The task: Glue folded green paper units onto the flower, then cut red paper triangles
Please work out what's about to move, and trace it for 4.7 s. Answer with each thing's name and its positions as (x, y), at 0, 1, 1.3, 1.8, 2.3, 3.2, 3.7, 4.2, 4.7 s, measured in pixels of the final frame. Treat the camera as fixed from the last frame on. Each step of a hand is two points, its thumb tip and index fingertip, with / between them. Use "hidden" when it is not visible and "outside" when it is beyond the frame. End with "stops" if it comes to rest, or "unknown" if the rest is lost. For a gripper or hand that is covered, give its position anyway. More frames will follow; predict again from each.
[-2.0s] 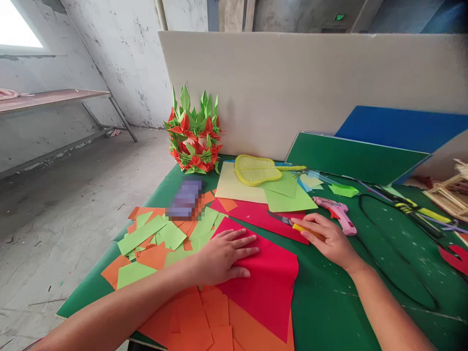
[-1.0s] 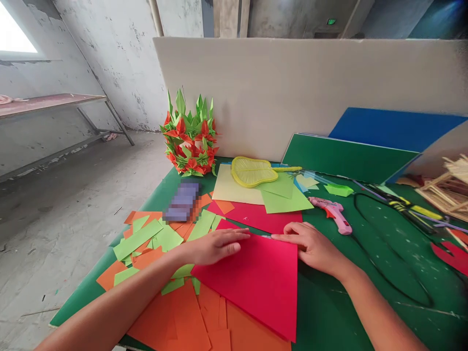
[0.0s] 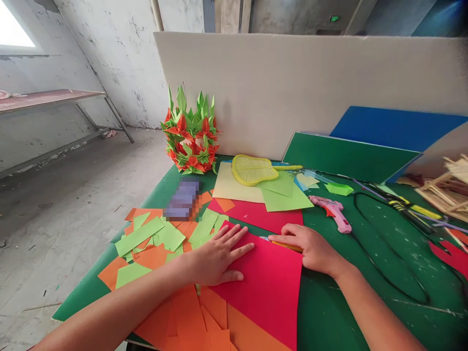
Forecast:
yellow utility knife: (289, 246) (264, 238) (257, 235) (253, 225) (298, 244) (326, 245) (347, 247) stops
red paper sheet: (259, 281) (259, 279) (259, 278) (257, 277) (250, 280) (249, 283) (205, 285) stops
red paper sheet: (256, 214) (256, 214) (256, 214) (256, 214) (256, 214) (256, 214) (254, 201) (247, 231) (271, 259)
left hand: (247, 281)/(258, 246) (247, 283)/(256, 243) (246, 284)/(256, 244) (246, 283)/(256, 244) (244, 286)/(250, 236) (246, 283)/(251, 237) (248, 265)/(253, 227) (226, 223)/(227, 211) (216, 241)/(228, 232)
right hand: (286, 248)/(269, 238) (273, 238)/(259, 229) (265, 235)/(252, 226) (261, 229)/(249, 217) (300, 242)/(286, 229) (299, 241)/(295, 223) (301, 222)/(295, 220) (279, 283)/(260, 269) (299, 228)/(289, 214)

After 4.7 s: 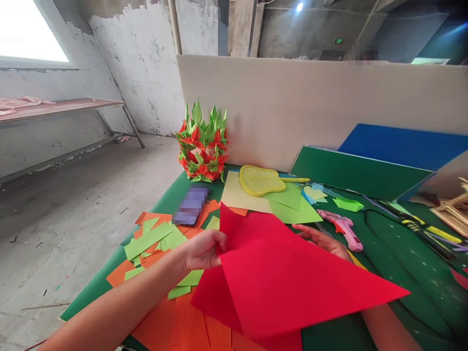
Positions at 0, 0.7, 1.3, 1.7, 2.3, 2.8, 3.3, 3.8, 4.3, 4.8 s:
red paper sheet: (285, 271) (288, 290) (279, 248) (278, 271) (267, 284) (274, 286) (281, 294) (280, 291) (274, 291) (267, 294)
light green paper sheets: (293, 204) (293, 204) (293, 204) (293, 204) (293, 204) (288, 198) (289, 196) (288, 192) (286, 196) (286, 196)
left hand: (224, 250)/(236, 241) (232, 243)/(240, 217) (241, 234)/(232, 206) (240, 228)/(242, 223) (243, 250)/(242, 250) (233, 257)/(250, 251) (235, 258)/(251, 253) (235, 257)/(250, 253) (233, 252)/(248, 248) (224, 241)/(236, 241)
right hand: (308, 242)/(297, 226) (312, 275)/(300, 268) unknown

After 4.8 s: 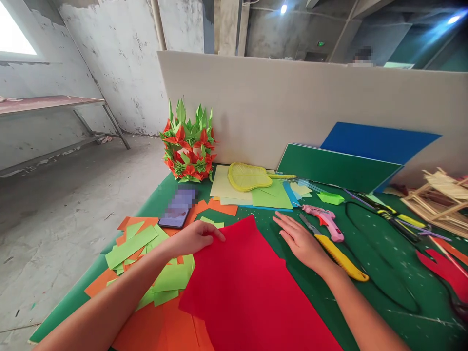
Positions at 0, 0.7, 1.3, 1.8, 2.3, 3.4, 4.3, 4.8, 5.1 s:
red paper sheet: (252, 292) (254, 298) (255, 299) (264, 277) (263, 242) (260, 257) (255, 250) stops
left hand: (211, 242)/(224, 242) (212, 251)/(223, 259) (209, 252)/(218, 262) (208, 241)/(215, 243) (222, 225)/(221, 214) (238, 236)/(239, 239) (235, 231)/(235, 226) stops
right hand: (281, 232)/(271, 220) (262, 228)/(247, 216) (284, 235)/(288, 244) (292, 234)/(295, 248) unknown

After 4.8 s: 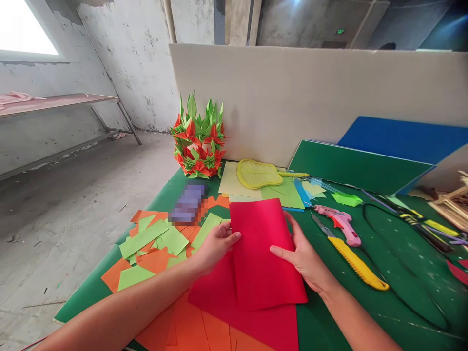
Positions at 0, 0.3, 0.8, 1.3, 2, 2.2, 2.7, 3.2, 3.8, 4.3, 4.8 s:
red paper sheet: (265, 252) (265, 251) (264, 251) (264, 249) (254, 265) stops
left hand: (246, 232)/(248, 225) (246, 231)/(247, 224) (241, 226)/(237, 221) (241, 227)/(236, 226) (232, 234)/(236, 234) (233, 237)/(236, 234) (232, 237)/(240, 240) (241, 250)/(241, 242) (240, 250)/(242, 241) (241, 254)/(241, 239) (242, 255)/(241, 242)
right hand: (274, 242)/(286, 213) (272, 243)/(284, 213) (272, 241)/(286, 212) (274, 239)/(288, 211) (262, 259)/(248, 248) stops

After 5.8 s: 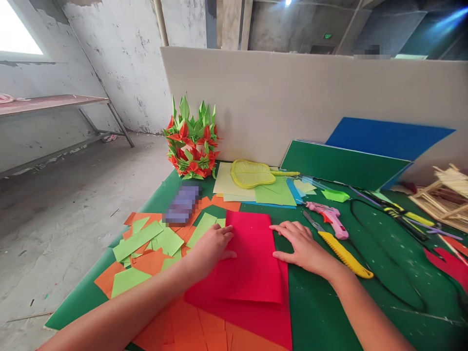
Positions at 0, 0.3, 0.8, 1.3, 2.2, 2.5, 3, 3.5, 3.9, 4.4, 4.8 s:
yellow utility knife: (339, 251) (339, 251) (339, 251) (339, 251) (339, 251) (339, 251) (339, 251) (339, 251) (331, 239) (325, 241) (321, 257)
red paper sheet: (249, 257) (249, 257) (249, 257) (242, 249) (244, 251) (244, 252) (245, 251) (248, 251) (253, 241) (247, 246) (246, 256)
left hand: (236, 256)/(235, 240) (237, 257)/(235, 240) (228, 239)/(241, 242) (226, 236)/(238, 235) (225, 236)/(236, 233) (224, 235)/(235, 232) (222, 239)/(234, 236) (225, 236)/(234, 237) (226, 232)/(235, 234) (231, 251)/(220, 246) (232, 238)/(227, 240)
right hand: (275, 251)/(269, 228) (275, 252)/(269, 220) (271, 237)/(268, 221) (264, 236)/(263, 227) (267, 296)/(271, 268) (270, 297)/(262, 241) (264, 251)/(262, 229) (270, 227)/(269, 213) (322, 239)/(331, 239) (317, 242)/(315, 232) (320, 265)/(311, 256)

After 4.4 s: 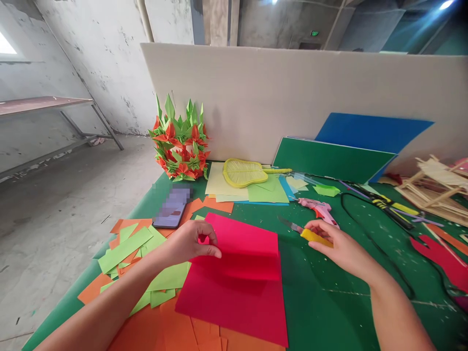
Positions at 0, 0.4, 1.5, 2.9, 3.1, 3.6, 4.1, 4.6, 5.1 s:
yellow utility knife: (317, 238) (314, 255) (309, 253) (294, 242) (299, 245) (303, 251) (303, 249) (293, 245) (295, 248)
red paper sheet: (240, 249) (240, 259) (237, 270) (237, 270) (239, 271) (239, 273) (240, 273) (239, 272) (244, 278)
left hand: (223, 255)/(212, 250) (224, 241)/(220, 243) (273, 289)/(268, 240) (271, 290)/(267, 240) (273, 293)/(272, 244) (261, 265)/(254, 235) (262, 272)/(254, 233) (261, 272)/(254, 233) (254, 254)/(249, 230)
right hand: (310, 239)/(308, 229) (313, 263)/(304, 254) (301, 257)/(292, 250) (292, 244)/(281, 234) (295, 246)/(285, 237) (295, 252)/(285, 243) (295, 250)/(284, 241) (286, 245)/(275, 236) (290, 249)/(279, 240)

